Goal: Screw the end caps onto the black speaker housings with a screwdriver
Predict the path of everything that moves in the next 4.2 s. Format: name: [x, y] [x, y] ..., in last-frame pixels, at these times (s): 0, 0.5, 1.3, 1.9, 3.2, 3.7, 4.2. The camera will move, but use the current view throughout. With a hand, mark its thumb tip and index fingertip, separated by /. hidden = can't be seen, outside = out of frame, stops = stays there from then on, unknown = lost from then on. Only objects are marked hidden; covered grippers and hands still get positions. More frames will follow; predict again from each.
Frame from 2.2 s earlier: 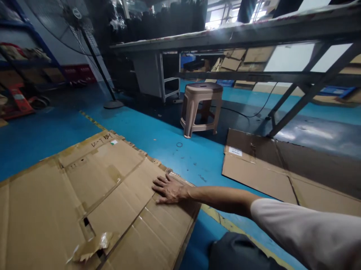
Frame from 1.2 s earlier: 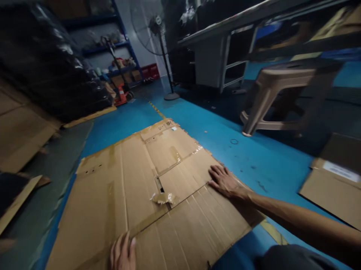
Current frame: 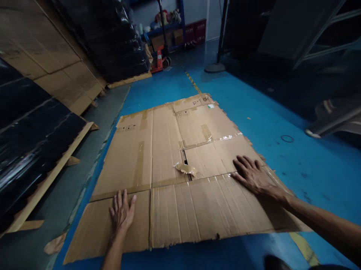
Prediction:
left hand: [130, 198]/[124, 192] [145, 190]/[137, 184] [152, 188]/[142, 181] [154, 188]/[142, 182] unknown
right hand: [232, 174]/[232, 162] [229, 172]/[231, 159] [234, 172]/[234, 159] [236, 168]/[237, 159] [217, 175]/[219, 162] [217, 171]/[220, 161] [217, 172]/[217, 161]

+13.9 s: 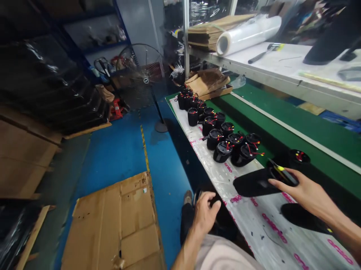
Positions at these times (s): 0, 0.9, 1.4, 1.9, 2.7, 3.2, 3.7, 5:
yellow and black screwdriver: [283, 173] [283, 203] [312, 210] [320, 214] [321, 228] [323, 235] [314, 222] [308, 230]
black cylindrical speaker housing: [208, 210] [225, 218] [240, 224] [247, 224] [249, 229] [248, 232] [248, 233] [243, 231]
right hand: [267, 176]/[273, 171] [275, 210]/[265, 208] [280, 215]/[268, 208] [280, 217]/[273, 210] [279, 224]/[277, 216] [285, 226]/[277, 218] [275, 221]/[275, 221] [270, 223]/[270, 219]

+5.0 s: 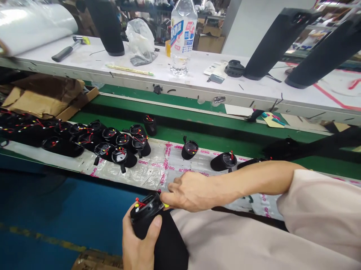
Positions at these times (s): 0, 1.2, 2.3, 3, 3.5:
yellow and black screwdriver: [166, 205] [164, 199] [157, 210] [165, 205] [155, 206]
black cylindrical speaker housing: [161, 235] [162, 252] [154, 234] [155, 241] [152, 234]
left hand: [155, 210]/[138, 203] [148, 229]/[143, 206] [147, 212]/[131, 204] [136, 230]/[137, 201] [141, 211]/[129, 200]
right hand: [166, 207]/[168, 198] [159, 207]/[160, 204] [155, 217]/[162, 202] [160, 215]/[159, 206] [151, 218]/[157, 204]

